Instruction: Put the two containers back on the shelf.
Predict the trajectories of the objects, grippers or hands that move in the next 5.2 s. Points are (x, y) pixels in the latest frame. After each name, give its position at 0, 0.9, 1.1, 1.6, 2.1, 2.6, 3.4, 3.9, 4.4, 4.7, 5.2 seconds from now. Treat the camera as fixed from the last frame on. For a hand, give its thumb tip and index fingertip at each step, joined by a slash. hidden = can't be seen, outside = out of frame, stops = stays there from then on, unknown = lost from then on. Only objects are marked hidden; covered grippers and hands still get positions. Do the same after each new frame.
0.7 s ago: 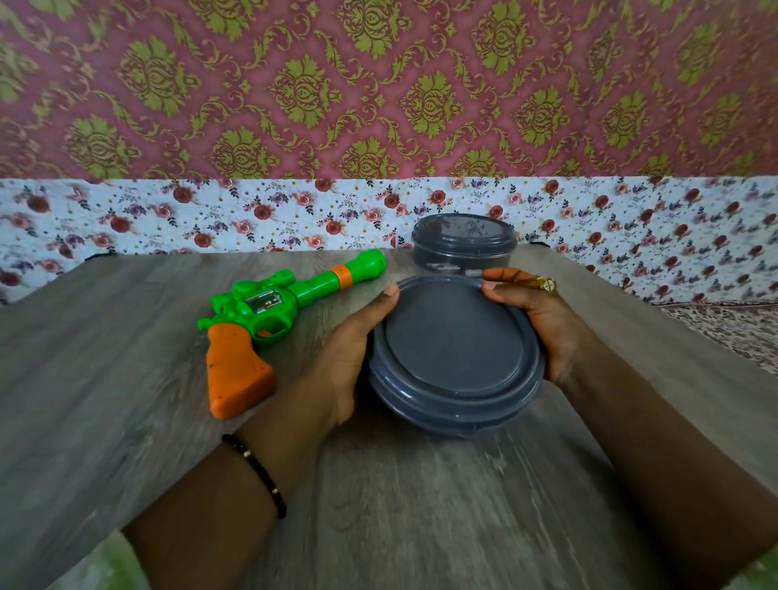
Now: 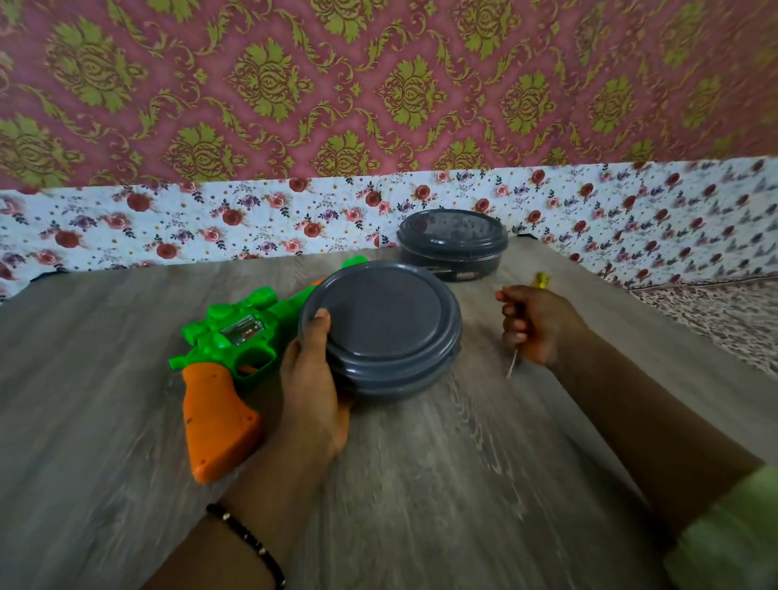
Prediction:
round grey lidded container: (381, 326) (384, 329) (369, 310) (307, 228) outside hidden hidden hidden hidden hidden outside
round grey lidded container: (452, 242) (455, 232) (466, 229) (523, 224) (281, 278) outside outside outside outside stops
small yellow-handled screwdriver: (526, 320) (492, 284) (533, 256) (650, 265) (413, 293) outside outside outside hidden hidden outside
left hand: (324, 310)/(331, 307) (315, 334)/(323, 325) unknown
right hand: (504, 294)/(500, 300) (480, 238)/(480, 254) (503, 244)/(504, 256) (596, 243)/(598, 264) (355, 276)/(376, 285) outside outside unknown

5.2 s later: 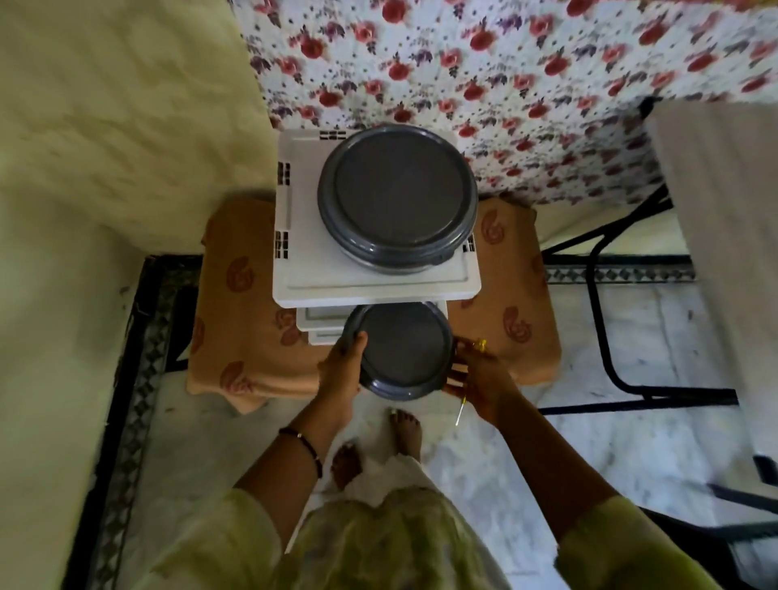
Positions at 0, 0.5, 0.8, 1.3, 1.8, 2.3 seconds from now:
round grey lidded container: (397, 348) (397, 313) (396, 312) (396, 312) hidden hidden
small yellow-handled screwdriver: (469, 383) (462, 321) (470, 315) (439, 366) hidden hidden
left hand: (365, 330)/(361, 332) (353, 311)/(353, 302) (342, 318)/(345, 309) (305, 349)/(268, 299) (286, 356)/(281, 307) (278, 355)/(281, 298)
right hand: (454, 348)/(440, 344) (460, 300)/(445, 294) (470, 297)/(453, 303) (411, 358)/(411, 334) (293, 257)/(298, 230) (291, 268)/(283, 218)

